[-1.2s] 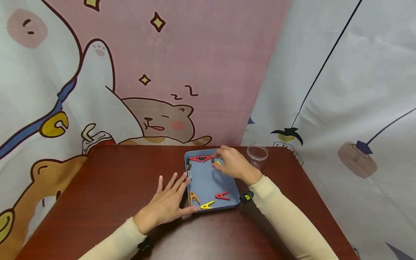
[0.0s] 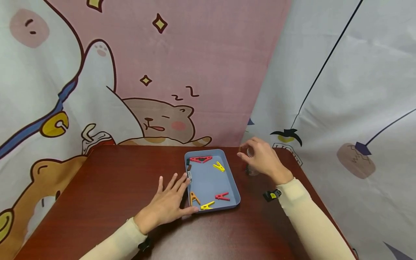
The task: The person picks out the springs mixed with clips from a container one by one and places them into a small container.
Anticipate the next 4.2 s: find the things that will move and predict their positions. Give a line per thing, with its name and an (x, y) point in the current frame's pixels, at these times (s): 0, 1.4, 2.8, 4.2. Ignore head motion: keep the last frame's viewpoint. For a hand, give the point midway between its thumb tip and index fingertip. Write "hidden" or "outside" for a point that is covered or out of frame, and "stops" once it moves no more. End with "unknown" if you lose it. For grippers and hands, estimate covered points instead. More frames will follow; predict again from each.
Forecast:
small brown spring: (240, 149) (261, 151) hidden hidden
right hand: (244, 153) (267, 153) (262, 148) (205, 159)

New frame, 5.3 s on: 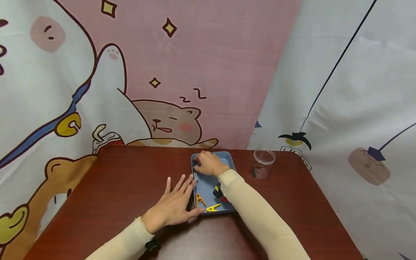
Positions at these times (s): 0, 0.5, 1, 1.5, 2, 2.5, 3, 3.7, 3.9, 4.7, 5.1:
small dark green spring: (194, 163) (195, 161) (196, 163) (197, 162) (203, 158) (210, 156) (218, 155) (236, 153) (242, 152) (264, 150) (267, 153)
right hand: (199, 165) (199, 167) (200, 167) (201, 164) (207, 160) (214, 158) (223, 158) (241, 155) (247, 154) (270, 152) (273, 155)

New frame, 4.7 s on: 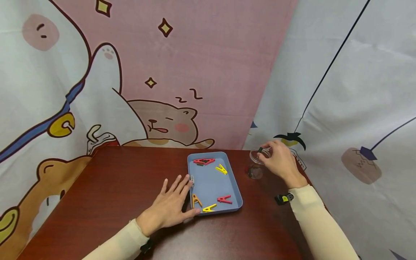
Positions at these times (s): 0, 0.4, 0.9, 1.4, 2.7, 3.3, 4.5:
right hand: (266, 152) (269, 155) (269, 156) (268, 154) (238, 155) (217, 161) (211, 163)

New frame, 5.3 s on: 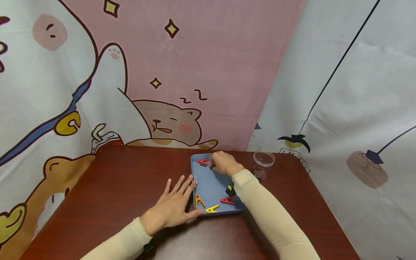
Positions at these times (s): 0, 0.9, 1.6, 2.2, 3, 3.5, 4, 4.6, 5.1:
small dark green spring: (211, 167) (213, 162) (216, 162) (220, 162) (228, 164) (237, 162) (250, 157) (259, 156) (264, 157)
right hand: (217, 168) (217, 164) (219, 165) (222, 166) (231, 167) (240, 164) (253, 159) (265, 159) (270, 159)

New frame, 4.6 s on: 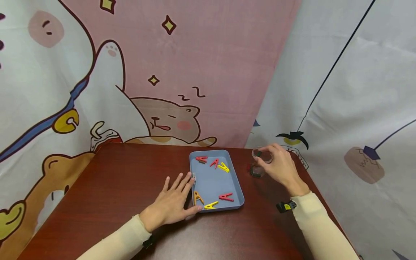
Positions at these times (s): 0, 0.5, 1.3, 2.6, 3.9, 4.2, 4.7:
small dark green spring: (257, 153) (263, 154) (266, 154) hidden hidden hidden hidden
right hand: (263, 156) (268, 156) (272, 156) (271, 154) (241, 158) (232, 160) (220, 162)

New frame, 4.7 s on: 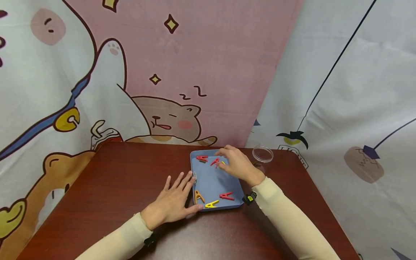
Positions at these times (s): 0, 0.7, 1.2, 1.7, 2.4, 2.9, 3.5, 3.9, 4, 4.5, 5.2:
right hand: (220, 161) (211, 162) (209, 163) (206, 164) (207, 163) (208, 164) (210, 164) (211, 164) (211, 164) (210, 164) (214, 165)

